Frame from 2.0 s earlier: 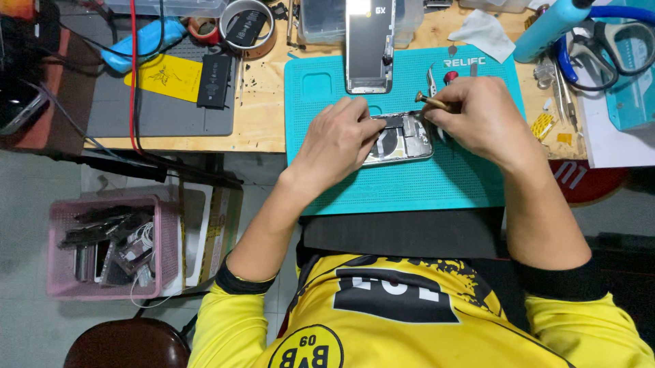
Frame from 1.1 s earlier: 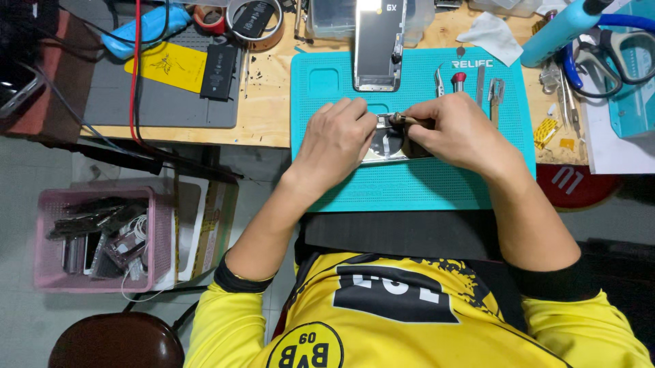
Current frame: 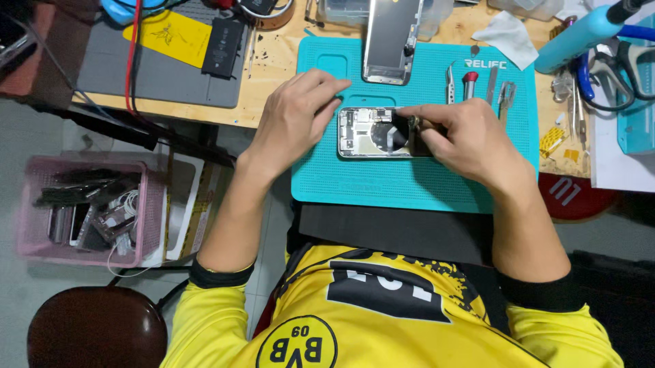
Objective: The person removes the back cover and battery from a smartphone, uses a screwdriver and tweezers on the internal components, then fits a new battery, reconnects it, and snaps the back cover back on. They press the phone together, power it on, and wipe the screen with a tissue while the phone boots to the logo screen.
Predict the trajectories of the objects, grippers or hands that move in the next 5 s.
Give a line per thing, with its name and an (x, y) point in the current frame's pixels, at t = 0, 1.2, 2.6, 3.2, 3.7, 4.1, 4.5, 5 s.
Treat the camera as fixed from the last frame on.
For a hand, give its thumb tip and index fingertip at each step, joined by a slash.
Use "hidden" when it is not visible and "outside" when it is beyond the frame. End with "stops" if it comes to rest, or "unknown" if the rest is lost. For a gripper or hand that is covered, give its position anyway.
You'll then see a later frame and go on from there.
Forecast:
brass-handled precision screwdriver: (424, 126) (438, 110) (454, 108) (456, 111) (456, 111) (458, 111) (459, 110) (472, 91)
left hand: (336, 102)/(346, 84) (350, 150)/(349, 137) (341, 150)/(342, 136) (349, 149)/(353, 133) (347, 152)/(353, 145) (346, 154)/(352, 145) (343, 156)/(351, 147) (365, 122)/(359, 104)
right hand: (429, 129)/(404, 109) (439, 114)/(420, 95) (441, 110)/(434, 107) (441, 110)/(453, 124) (441, 110)/(447, 118) (444, 111)/(443, 114) (443, 109)/(439, 110) (458, 94)/(461, 90)

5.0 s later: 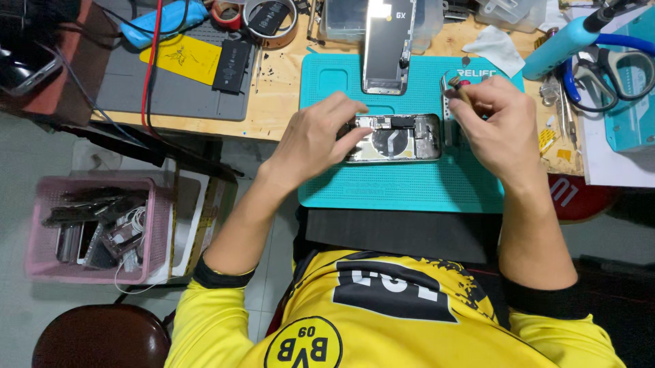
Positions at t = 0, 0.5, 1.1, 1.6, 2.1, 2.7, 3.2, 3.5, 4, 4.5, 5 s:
opened pale green smartphone body: (391, 138) (391, 138) (391, 138) (391, 138) (391, 138) (391, 138) (391, 138) (391, 138) (391, 138) (400, 113) (415, 155)
black phone screen assembly: (387, 44) (385, 42) (395, 43) (407, 95) (386, 133) (389, 137) (390, 136) (390, 136) (388, 137) (399, 112) (412, 156)
brass-handled precision screwdriver: (467, 98) (490, 91) hidden hidden (487, 95) stops
left hand: (367, 130)/(361, 113) (377, 66)/(356, 41) (369, 54)/(370, 33) (390, 138)/(397, 103) (375, 165)/(390, 111) (385, 170)/(404, 128) (389, 174)/(406, 128) (402, 173)/(413, 129) (399, 170)/(416, 115) (418, 138)/(401, 71) (409, 111)/(419, 102)
right hand: (454, 101)/(456, 97) (483, 92)/(489, 94) (471, 77)/(481, 62) (447, 101)/(451, 53) (479, 90)/(491, 54) (473, 91)/(477, 67) (472, 93)/(471, 75) (471, 93)/(466, 79) (470, 97)/(464, 85) (435, 115)/(429, 107) (453, 111)/(439, 122)

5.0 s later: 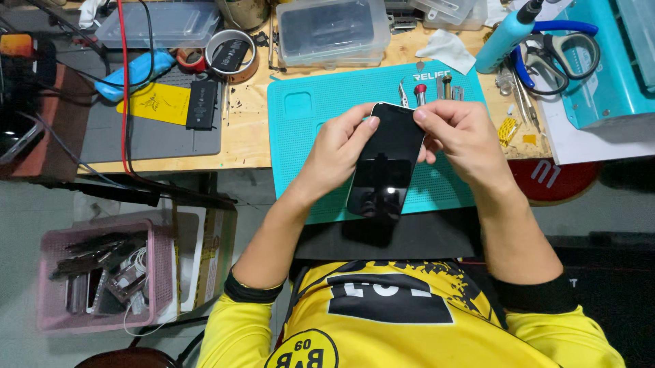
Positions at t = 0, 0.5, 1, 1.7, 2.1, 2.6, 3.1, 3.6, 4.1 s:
opened pale green smartphone body: (386, 162) (381, 110) (384, 122) (393, 149) (386, 127) (386, 120) (374, 111) (367, 114) (366, 122)
black phone screen assembly: (386, 162) (381, 110) (386, 122) (395, 149) (388, 127) (387, 120) (374, 111) (368, 114) (367, 121)
left hand: (376, 119)/(386, 110) (338, 95)/(344, 90) (360, 123)/(356, 99) (366, 120)/(371, 125) (356, 111)/(359, 89) (363, 120)/(372, 111) (332, 106)/(350, 99) (307, 96)/(343, 95) (303, 101)/(343, 103)
right hand: (419, 112)/(410, 125) (409, 123)/(399, 117) (437, 98)/(428, 98) (404, 132)/(402, 138) (406, 130)/(399, 118) (407, 112)/(398, 111) (401, 152)/(409, 80) (406, 153)/(412, 85) (401, 158)/(408, 94)

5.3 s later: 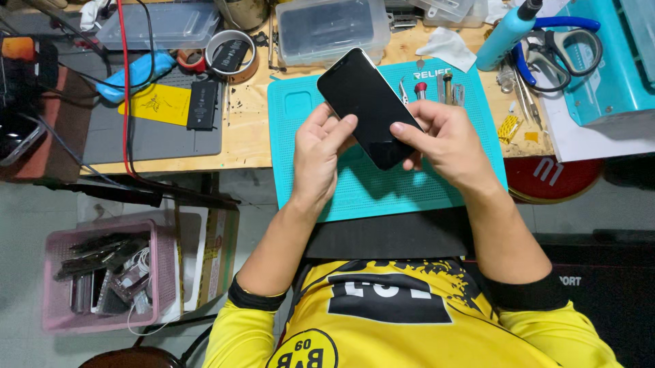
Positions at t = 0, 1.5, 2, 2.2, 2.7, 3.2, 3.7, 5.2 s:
opened pale green smartphone body: (369, 108) (348, 129) (343, 131) (338, 128) (356, 122) (440, 74) outside (283, 104)
black phone screen assembly: (369, 108) hidden hidden hidden (357, 122) (438, 73) outside (285, 102)
left hand: (352, 117)/(355, 98) (306, 115)/(370, 95) (310, 117)/(360, 102) (307, 114)/(347, 96) (334, 123)/(330, 97) (411, 101)/(417, 73) (454, 123)/(459, 96) (315, 127)/(284, 92)
right hand: (397, 128)/(393, 124) (342, 188)/(352, 117) (345, 190)/(359, 124) (347, 187)/(351, 140) (403, 135)/(389, 122) (474, 109)/(458, 82) outside/(647, 74) (320, 156)/(314, 127)

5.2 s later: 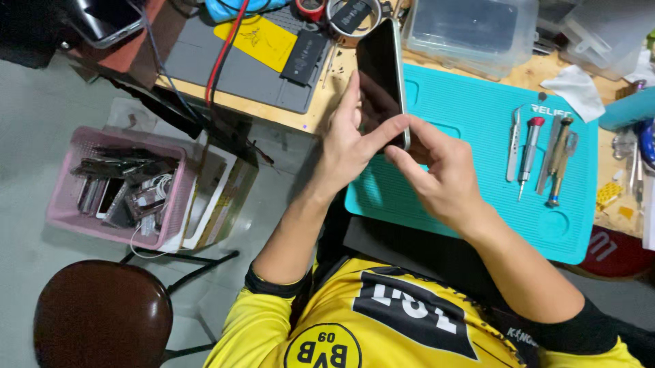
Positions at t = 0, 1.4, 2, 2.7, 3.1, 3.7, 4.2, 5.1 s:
opened pale green smartphone body: (385, 87) (446, 157) stops
black phone screen assembly: (380, 85) (439, 154) (442, 151) (464, 90) (441, 85) (447, 83) (451, 76) (442, 93)
black rectangular phone battery: (304, 57) (304, 57) (304, 57) (304, 57) (306, 56) (300, 47) (399, 106) (436, 123)
left hand: (401, 122)/(379, 74) (400, 182)/(411, 134) (413, 173)/(434, 108) (360, 82)/(349, 47) (321, 74)/(288, 40) (301, 48)/(289, 36) (393, 120)/(388, 99) (421, 113)/(429, 97)
right hand: (392, 153)/(396, 121) (461, 188)/(478, 119) (457, 185)/(462, 115) (474, 137)/(505, 71) (452, 118)/(468, 61) (458, 110)/(467, 65) (481, 57)/(471, 91) (444, 152)/(456, 124)

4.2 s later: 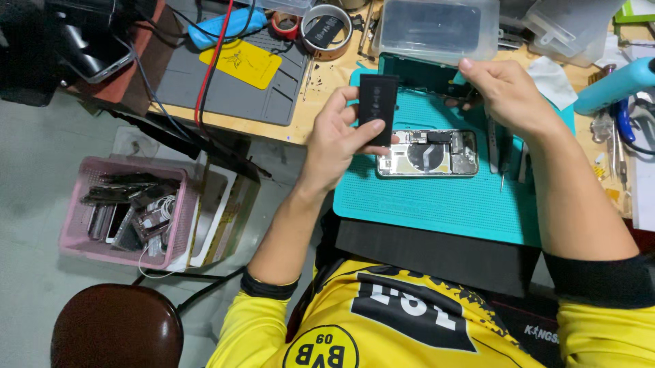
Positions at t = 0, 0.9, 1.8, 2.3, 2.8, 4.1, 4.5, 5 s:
black phone screen assembly: (430, 77) (419, 94) (419, 94) (419, 94) (418, 93) (454, 105) (425, 68) (429, 80)
black rectangular phone battery: (376, 109) (413, 122) (419, 159) stops
left hand: (375, 124)/(370, 104) (403, 115)/(409, 98) (390, 184)/(397, 117) (396, 131)/(390, 81) (397, 180)/(418, 114) (403, 87)/(415, 71) (383, 79)/(395, 69) (390, 87)/(401, 78)
right hand: (455, 56)/(451, 89) (427, 150)/(435, 121) (443, 180)/(442, 156) (459, 117)/(476, 85) (421, 128)/(444, 94) (496, 87)/(482, 84) (509, 90)/(485, 92) (461, 134)/(449, 114)

